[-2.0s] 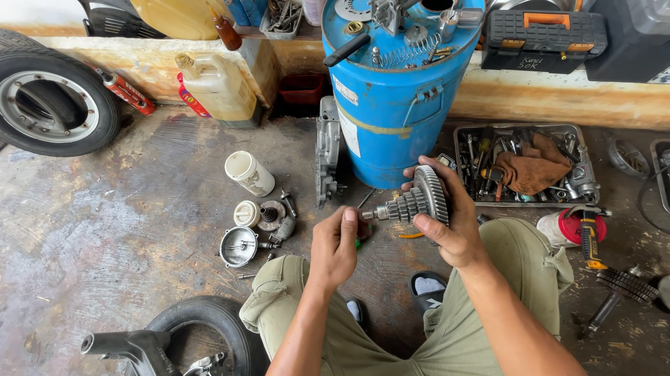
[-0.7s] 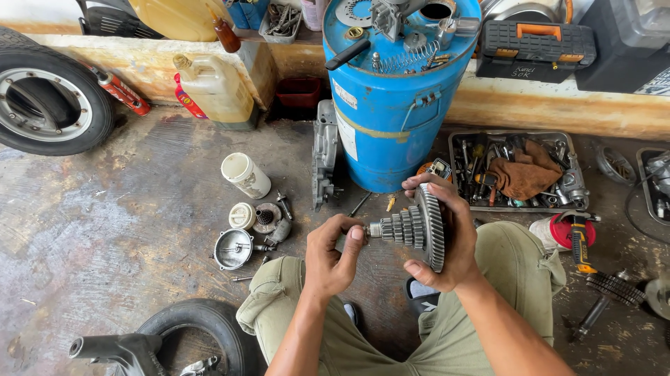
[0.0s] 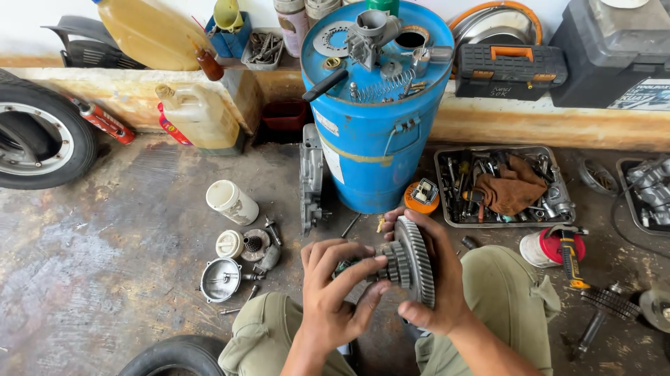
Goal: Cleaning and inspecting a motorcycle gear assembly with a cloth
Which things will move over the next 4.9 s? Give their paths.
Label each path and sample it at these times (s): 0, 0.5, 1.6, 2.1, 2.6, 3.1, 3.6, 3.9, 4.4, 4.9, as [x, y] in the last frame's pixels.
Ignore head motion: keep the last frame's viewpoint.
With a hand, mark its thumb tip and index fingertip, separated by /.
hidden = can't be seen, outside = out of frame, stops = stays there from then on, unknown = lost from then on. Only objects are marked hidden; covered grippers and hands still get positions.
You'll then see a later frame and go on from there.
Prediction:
metal gear assembly: [402, 264] [403, 260] [397, 252] [393, 247] [390, 249] [398, 246] [395, 248] [402, 246] [414, 247] [415, 250]
left hand: [389, 284]/[384, 262] [389, 282]/[387, 259] [344, 273]/[345, 248] [336, 247]/[347, 258] [337, 250]/[349, 259] [356, 259]/[357, 245] [369, 261]/[365, 235] [388, 275]/[361, 228] [402, 285]/[362, 222] [390, 274]/[366, 225]
right hand: [402, 306]/[404, 215] [401, 304]/[407, 216] [397, 285]/[404, 205] [384, 280]/[402, 204] [383, 281]/[397, 206] [400, 274]/[405, 201] [435, 225]/[391, 205] [442, 215]/[390, 203] [458, 221]/[419, 202] [460, 219]/[412, 207]

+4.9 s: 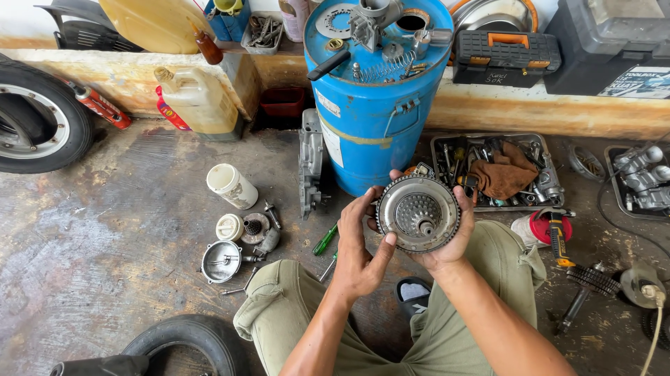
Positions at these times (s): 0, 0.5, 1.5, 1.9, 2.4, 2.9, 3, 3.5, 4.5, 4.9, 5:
metal gear assembly: [418, 214] [417, 216] [415, 218] [415, 218] [413, 216] [412, 216] [413, 215] [403, 213] [425, 195] [435, 193] [436, 196]
brown cloth: [505, 172] [505, 172] [505, 172] [505, 172] [505, 172] [505, 172] [505, 172] [505, 172] [501, 161] [511, 155] [503, 156]
left hand: [395, 236]/[372, 190] [391, 233]/[371, 194] [390, 235]/[367, 194] [389, 235]/[365, 195] [386, 232]/[364, 195] [421, 249]/[389, 189] [424, 251]/[395, 192] [431, 260]/[395, 188] [450, 216]/[420, 192] [454, 217]/[425, 181] [453, 221]/[425, 183]
right hand: [460, 186]/[414, 176] [459, 190]/[413, 180] [459, 184]/[411, 183] [457, 182]/[418, 183] [452, 181]/[420, 185] [448, 177]/[416, 181] [449, 174]/[415, 181] [442, 173]/[391, 181] [487, 183]/[491, 170] [502, 167]/[506, 169] [514, 152]/[518, 152]

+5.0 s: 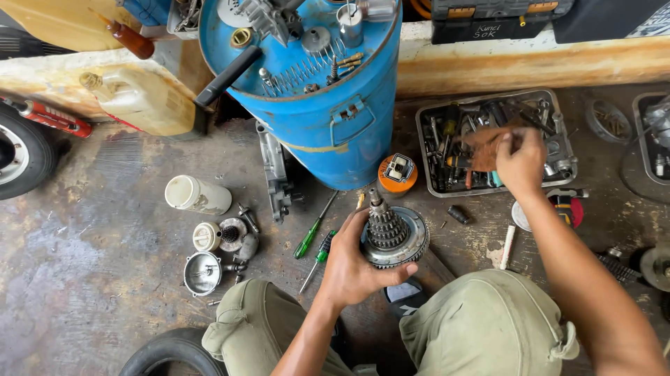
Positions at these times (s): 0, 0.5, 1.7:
metal gear assembly: [392, 233] [364, 260] [322, 260]
brown cloth: [492, 146] [413, 226] [366, 296]
left hand: [410, 270]/[381, 213] [391, 311]/[359, 233] [356, 302]/[298, 249]
right hand: [506, 139]/[511, 138] [424, 199]/[430, 200] [361, 275]/[356, 272]

